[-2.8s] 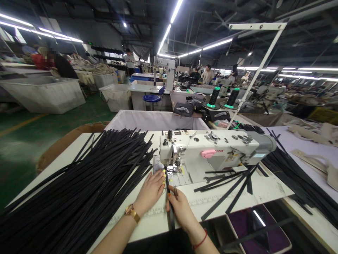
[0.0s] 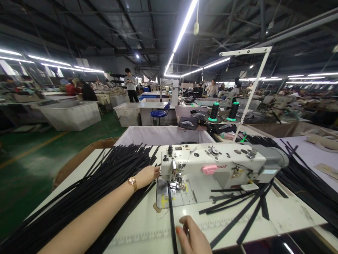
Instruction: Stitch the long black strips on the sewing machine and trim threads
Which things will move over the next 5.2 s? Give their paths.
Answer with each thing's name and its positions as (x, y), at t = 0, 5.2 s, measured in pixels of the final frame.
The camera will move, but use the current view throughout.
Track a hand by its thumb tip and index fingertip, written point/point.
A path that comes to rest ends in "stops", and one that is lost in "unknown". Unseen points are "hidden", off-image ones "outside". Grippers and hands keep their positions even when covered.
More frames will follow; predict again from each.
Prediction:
long black strip: (172, 215) (173, 243)
left hand: (159, 176)/(158, 180) (169, 210)/(171, 197)

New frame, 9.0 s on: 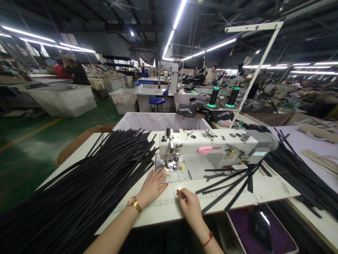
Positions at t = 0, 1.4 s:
left hand: (166, 184)/(169, 174) (163, 164)/(162, 164)

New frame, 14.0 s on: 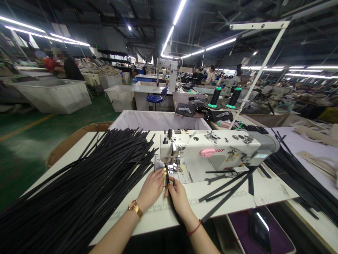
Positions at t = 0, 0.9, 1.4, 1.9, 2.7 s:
long black strip: (172, 206) (170, 202) (171, 198) (172, 194) (176, 213)
small thread snips: (174, 183) hidden hidden hidden (159, 173)
right hand: (170, 183)/(167, 179) (174, 226)/(171, 209) unknown

